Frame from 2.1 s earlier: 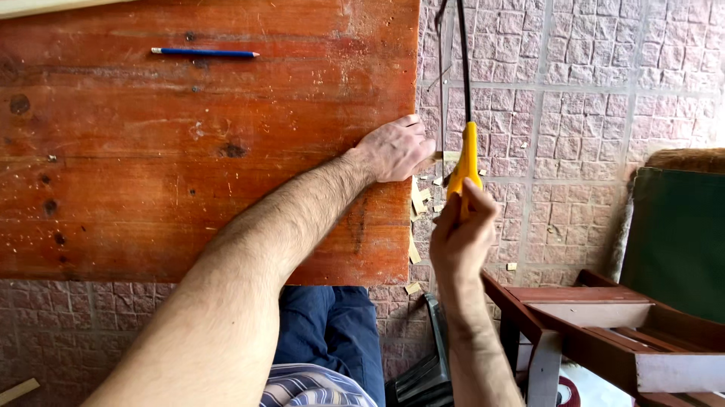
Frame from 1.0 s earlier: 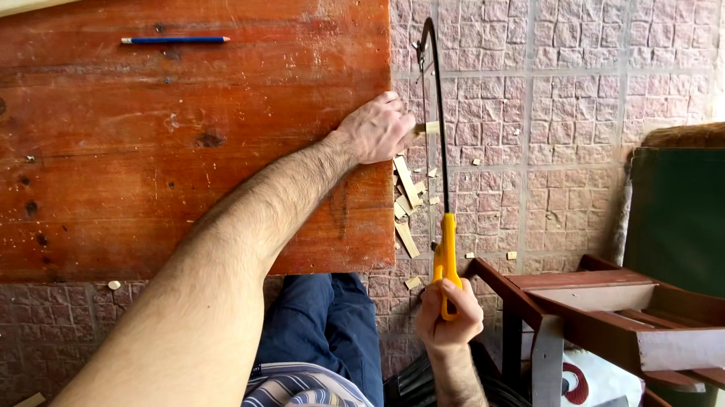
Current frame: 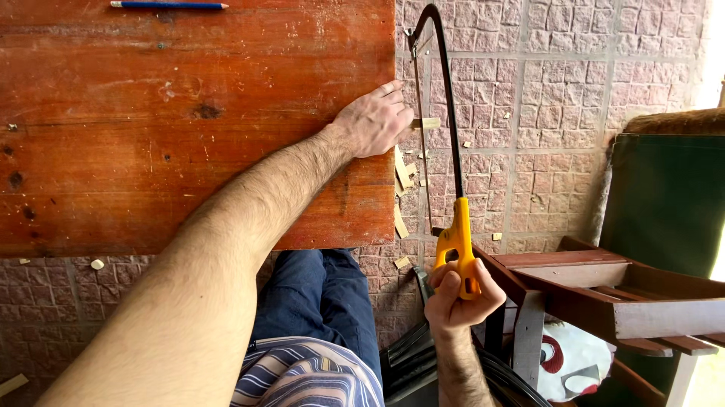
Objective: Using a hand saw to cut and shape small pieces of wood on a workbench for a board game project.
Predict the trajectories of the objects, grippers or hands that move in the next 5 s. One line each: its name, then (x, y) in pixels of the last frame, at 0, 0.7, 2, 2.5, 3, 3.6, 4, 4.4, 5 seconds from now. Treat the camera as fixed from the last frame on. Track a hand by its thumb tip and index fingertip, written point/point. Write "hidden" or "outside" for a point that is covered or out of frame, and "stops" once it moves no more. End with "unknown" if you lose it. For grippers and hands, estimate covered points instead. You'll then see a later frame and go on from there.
hacksaw with yellow handle: (461, 200) (457, 220) (464, 183) (457, 128) (465, 171) (447, 116) (450, 117) (453, 126) (450, 185)
right hand: (459, 278)/(481, 264) (450, 300)/(465, 298) (487, 261)/(462, 263) (470, 192)/(436, 228) (483, 243)/(452, 301) (449, 182)/(425, 211) (456, 179)/(430, 218) (462, 194)/(435, 233) (455, 252)/(429, 282)

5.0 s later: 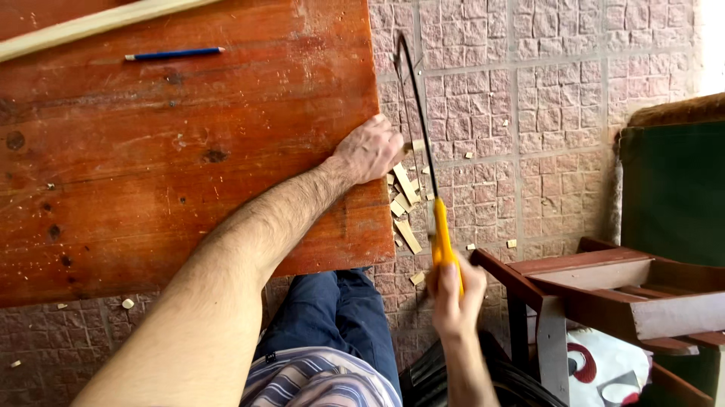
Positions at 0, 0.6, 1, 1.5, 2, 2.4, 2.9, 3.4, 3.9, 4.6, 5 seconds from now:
hacksaw with yellow handle: (438, 201) (455, 203) (491, 214) (489, 214) (463, 222) (429, 214) (428, 210) (427, 197) (428, 182) (426, 197) (426, 216)
small flat wood strip: (410, 146) (413, 144) (404, 141) (393, 142) (395, 175) (398, 173) (401, 177) (404, 179) stops
left hand: (401, 155)/(388, 148) (405, 155)/(392, 149) (397, 144)/(390, 142) (385, 148)/(380, 136) (379, 187)/(381, 173) (395, 184)/(386, 169) (396, 190)/(389, 166) (396, 191)/(389, 170) (399, 190)/(392, 169) stops
right hand: (448, 264)/(429, 295) (469, 277)/(444, 295) (498, 302)/(467, 307) (496, 296)/(466, 304) (469, 299)/(446, 310) (437, 279)/(422, 293) (434, 274)/(419, 283) (434, 258)/(419, 270) (434, 243)/(418, 257) (428, 254)/(415, 267) (424, 272)/(410, 285)

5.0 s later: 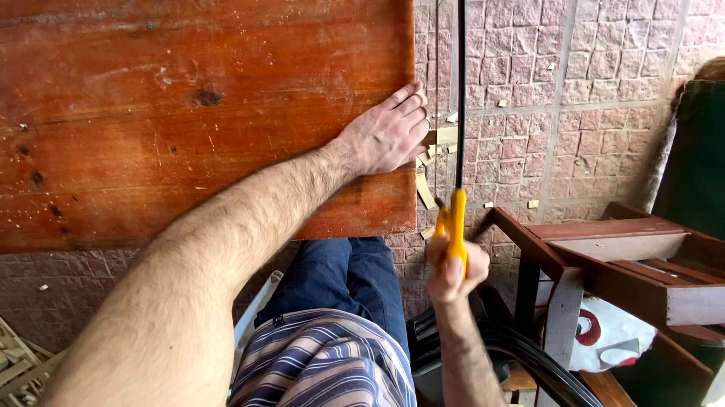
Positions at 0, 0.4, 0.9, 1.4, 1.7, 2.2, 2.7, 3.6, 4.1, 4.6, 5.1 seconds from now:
hacksaw with yellow handle: (459, 190) (460, 210) (458, 194) (462, 169) (466, 241) (466, 214) (463, 161) (455, 250) (461, 179) (463, 183) (474, 231)
left hand: (424, 152)/(423, 120) (425, 153)/(424, 123) (422, 154)/(422, 127) (425, 153)/(421, 130) (426, 155)/(424, 130) (431, 154)/(422, 134) (430, 152)/(416, 136) (426, 155)/(420, 132) (425, 154)/(419, 131) (428, 151)/(425, 126) (437, 144)/(417, 139)
right hand: (452, 256)/(432, 265) (458, 272)/(438, 283) (458, 264)/(437, 278) (464, 238)/(438, 254) (468, 304)/(443, 317) (461, 276)/(439, 295) (460, 221)/(441, 246) (451, 313)/(431, 321) (460, 240)/(434, 255) (456, 244)/(434, 269) (476, 294)/(458, 309)

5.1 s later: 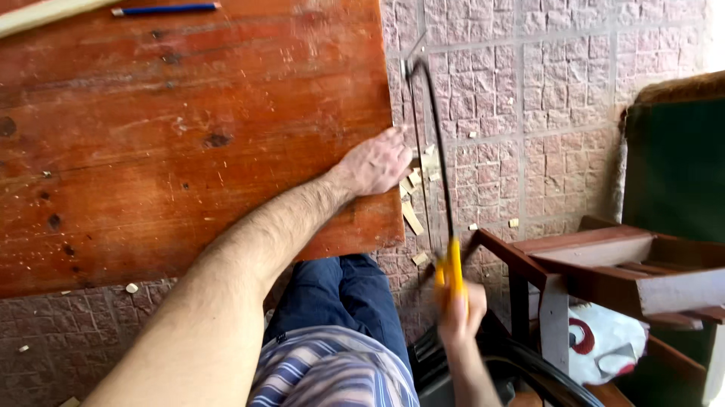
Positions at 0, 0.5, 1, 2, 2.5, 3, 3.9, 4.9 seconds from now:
hacksaw with yellow handle: (453, 240) (442, 193) (453, 247) (441, 124) (471, 160) (449, 130) (443, 123) (453, 145)
small flat wood strip: (419, 162) (421, 158) (423, 155) (429, 163) (431, 171) (430, 166) stops
left hand: (415, 171)/(397, 168) (415, 172)/(407, 151) (418, 166)/(405, 157) (421, 172)/(409, 156) (424, 176)/(408, 168) (422, 174)/(406, 164) stops
right hand: (460, 294)/(448, 313) (442, 245)/(431, 273) (453, 306)/(441, 314) (452, 172)/(453, 167) (496, 216)/(501, 206) (462, 173)/(465, 172) (445, 169)/(450, 166) (462, 197)/(473, 192)

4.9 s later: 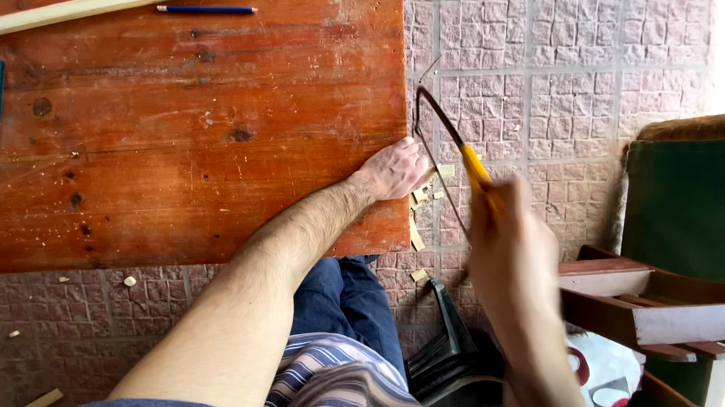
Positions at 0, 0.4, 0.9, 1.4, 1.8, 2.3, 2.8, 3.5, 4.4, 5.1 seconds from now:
hacksaw with yellow handle: (466, 148) (493, 188) (445, 120) (473, 166) (488, 184) (452, 134) (474, 181) (455, 138) (478, 158) (449, 125)
right hand: (471, 197)/(482, 193) (514, 255)/(522, 250) (440, 157)/(446, 154) (488, 223)/(497, 217) (508, 248)/(520, 244) (450, 181)/(452, 178) (482, 236)/(491, 225) (452, 185)/(460, 179) (485, 204)/(494, 196) (443, 164)/(453, 160)

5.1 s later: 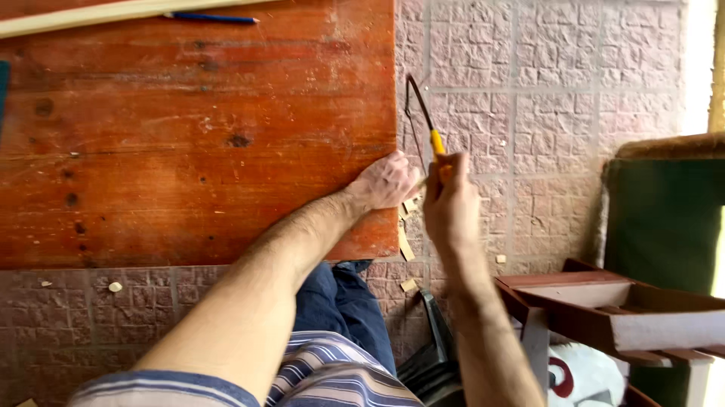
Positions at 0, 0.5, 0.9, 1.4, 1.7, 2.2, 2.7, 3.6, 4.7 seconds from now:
hacksaw with yellow handle: (434, 132) (464, 171) (433, 134) (467, 167) (459, 128) (537, 192) (536, 225) (439, 216) (436, 253)
left hand: (421, 184)/(412, 172) (420, 189)/(407, 177) (417, 187)/(404, 179) (424, 185)/(406, 183) (417, 183)/(401, 182) (405, 190)/(407, 166) (403, 179)/(392, 174) (409, 186)/(393, 177) (402, 187)/(392, 179)
right hand: (428, 168)/(437, 164) (485, 212)/(491, 201) (430, 168)/(436, 164) (490, 204)/(497, 204) (478, 149)/(484, 150) (565, 238)/(544, 271) (552, 269)/(536, 287) (439, 276)/(435, 280) (433, 299)/(429, 313)

